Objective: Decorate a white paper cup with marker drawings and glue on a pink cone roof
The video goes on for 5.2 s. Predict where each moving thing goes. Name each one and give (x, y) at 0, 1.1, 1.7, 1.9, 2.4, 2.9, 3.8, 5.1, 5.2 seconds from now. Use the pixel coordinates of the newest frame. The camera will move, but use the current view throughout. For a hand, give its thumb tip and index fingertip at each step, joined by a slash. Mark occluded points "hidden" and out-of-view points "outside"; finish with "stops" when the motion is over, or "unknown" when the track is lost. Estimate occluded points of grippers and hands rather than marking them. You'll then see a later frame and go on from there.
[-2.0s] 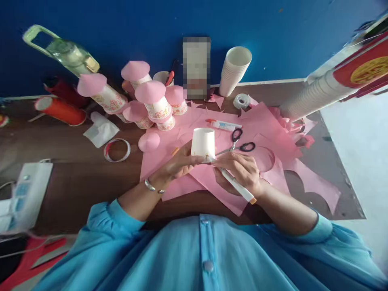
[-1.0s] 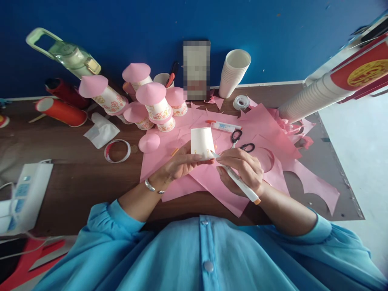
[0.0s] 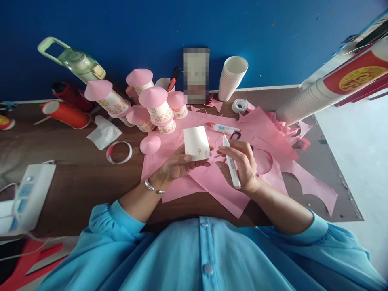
white paper cup: (196, 143) (201, 155) (201, 162) stops
white marker with orange end: (232, 164) (229, 141) (227, 141) (229, 145) (231, 146) (224, 143) (226, 142) (216, 135) (216, 134)
orange marker cap: (175, 153) (175, 153) (180, 142) (181, 138) (186, 127) (199, 129) (199, 124) (200, 130) (201, 131)
left hand: (195, 156)/(204, 139) (212, 167)/(202, 138) (182, 139)/(181, 136) (178, 150)/(177, 145) (192, 133)/(191, 126) (203, 129)/(199, 127) (202, 128)/(204, 123) (205, 133)/(204, 130) (204, 133)/(203, 132)
right hand: (216, 162)/(218, 147) (222, 143)/(220, 129) (215, 146)/(218, 127) (221, 147)/(216, 132) (222, 143)/(218, 139) (221, 144)/(211, 136) (224, 143)/(218, 138) (222, 137)/(219, 135) (223, 135)/(220, 138)

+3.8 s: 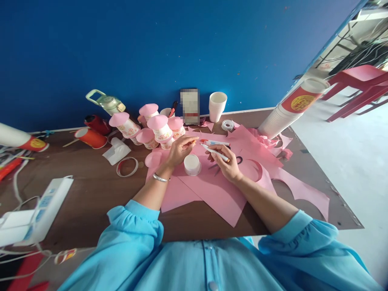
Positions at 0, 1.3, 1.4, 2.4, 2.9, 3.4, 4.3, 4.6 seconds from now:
white marker with orange end: (216, 154) (209, 149) (209, 148) (209, 159) (209, 159) (209, 159) hidden hidden
white marker with red end: (210, 144) (210, 144) (210, 144) (210, 144) (211, 146) (205, 148) (206, 154) (215, 144)
orange marker cap: (194, 140) (195, 145) (196, 146) (199, 150) (199, 150) hidden hidden hidden
red marker cap: (205, 143) (205, 143) (205, 143) (205, 143) (205, 143) (198, 145) (190, 145) (192, 147)
left hand: (196, 143)/(199, 139) (199, 147)/(198, 145) (198, 147)/(198, 147) (196, 145)/(198, 139) (196, 144)/(198, 139) (200, 149)/(200, 143) (192, 144)/(192, 146) (194, 149)/(194, 146)
right hand: (212, 153)/(209, 150) (212, 149)/(211, 148) (213, 148)/(212, 151) (220, 143)/(217, 137) (217, 145)/(214, 144) (213, 148)/(209, 145) (208, 155)/(211, 154) (218, 146)/(218, 146)

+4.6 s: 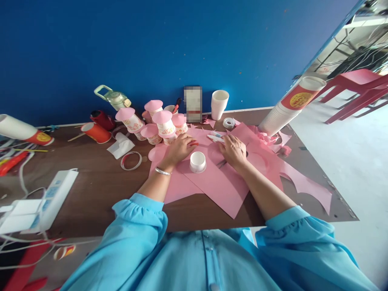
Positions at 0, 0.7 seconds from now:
left hand: (197, 144)/(196, 142) (197, 159)/(201, 142)

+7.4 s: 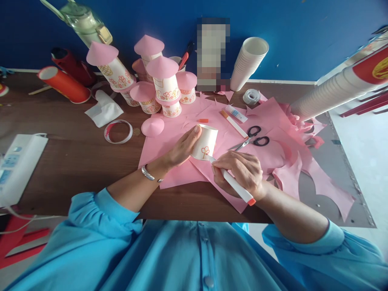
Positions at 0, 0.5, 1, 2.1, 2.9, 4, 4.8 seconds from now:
white paper cup: hidden hidden (203, 134) (209, 135) (198, 123) (205, 131) (207, 132)
white marker with red end: (235, 185) (250, 179) (232, 154) (227, 156) (243, 165) (247, 169) (242, 172)
right hand: (217, 162)/(214, 170) (226, 162)/(225, 158) (215, 152)/(220, 138) (215, 152)/(217, 140) (223, 165)/(228, 148) (229, 154)/(225, 155) (224, 154)/(221, 159)

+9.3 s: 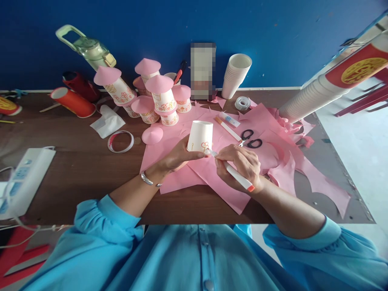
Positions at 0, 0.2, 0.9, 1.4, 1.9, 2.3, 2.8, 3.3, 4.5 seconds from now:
white marker with red end: (235, 173) (234, 173) (241, 175) (234, 154) (232, 160) (238, 166) (242, 174) (237, 179) (234, 177)
left hand: (212, 155)/(208, 145) (212, 155)/(209, 145) (213, 156)/(209, 145) (202, 145)/(209, 136) (206, 152)/(210, 143) (206, 150)/(213, 144) (212, 158)/(210, 151) (212, 160)/(209, 150) (212, 162)/(210, 151)
right hand: (220, 155)/(216, 161) (220, 156)/(216, 162) (222, 158)/(219, 159) (220, 148)/(219, 140) (219, 154)/(214, 139) (221, 157)/(217, 146) (220, 159)/(217, 157) (218, 161)/(213, 165) (214, 160)/(212, 165)

